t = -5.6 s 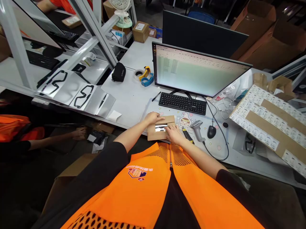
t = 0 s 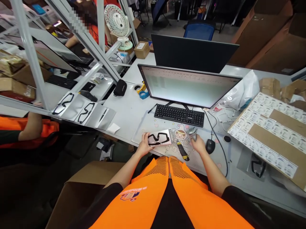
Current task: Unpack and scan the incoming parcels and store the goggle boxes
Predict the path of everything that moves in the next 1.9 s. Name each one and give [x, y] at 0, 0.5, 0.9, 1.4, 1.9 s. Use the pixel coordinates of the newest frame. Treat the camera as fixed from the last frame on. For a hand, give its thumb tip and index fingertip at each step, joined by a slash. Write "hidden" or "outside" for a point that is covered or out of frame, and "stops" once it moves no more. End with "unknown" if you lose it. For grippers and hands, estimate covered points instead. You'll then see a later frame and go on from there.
grey barcode scanner: [193, 133] [194, 133] [194, 136] [194, 140] [194, 140]
white goggle box: [159, 139] [157, 137] [156, 138] [153, 136] [81, 108]
left hand: [153, 146]/[150, 133] [150, 146]/[148, 133] [150, 147]/[148, 133] [149, 147]/[143, 134] [88, 119]/[67, 114]
right hand: [192, 138]/[194, 136] [194, 132]/[199, 127] [186, 125]/[187, 123] [180, 139]/[179, 137] [161, 135]/[162, 134]

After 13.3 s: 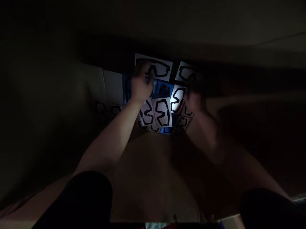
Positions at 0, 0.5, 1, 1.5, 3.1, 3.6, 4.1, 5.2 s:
white goggle box: [147, 113] [144, 108] [126, 109] [83, 146] [54, 55] [78, 59] [75, 53] [78, 56]
white goggle box: [163, 113] [167, 106] [155, 83] [86, 43] [121, 60] stops
left hand: [154, 79]/[155, 66] [157, 113]/[147, 103] [136, 115]/[117, 103] [90, 156]/[81, 131] [104, 60]/[91, 51] [100, 81]/[85, 56] [94, 70]/[79, 42] [93, 67]/[71, 44]

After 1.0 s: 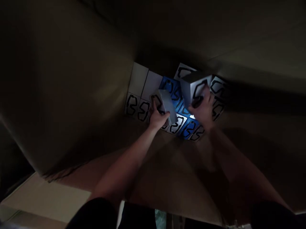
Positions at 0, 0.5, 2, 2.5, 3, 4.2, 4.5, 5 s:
white goggle box: [164, 107] [132, 130] [129, 54] [142, 60] [142, 55] [142, 57] [143, 59] [136, 45]
white goggle box: [196, 90] [150, 49] [168, 66] stops
left hand: [168, 114]/[153, 100] [134, 139]/[125, 118] [157, 64]/[148, 55] [146, 80]/[142, 58] [144, 70]/[142, 47] [145, 68]/[136, 47] [138, 71]/[134, 45] [144, 52]/[123, 44]
right hand: [189, 104]/[207, 84] [158, 66]/[159, 43] unknown

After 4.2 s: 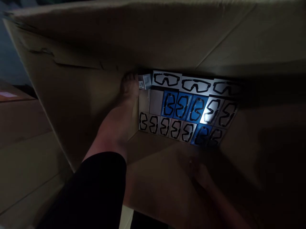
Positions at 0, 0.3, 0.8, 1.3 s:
white goggle box: [142, 81] [142, 83] [134, 75] [143, 79]
left hand: [147, 88]/[137, 75] [141, 93]/[135, 75] [142, 77]/[128, 77] [149, 88]/[138, 77]

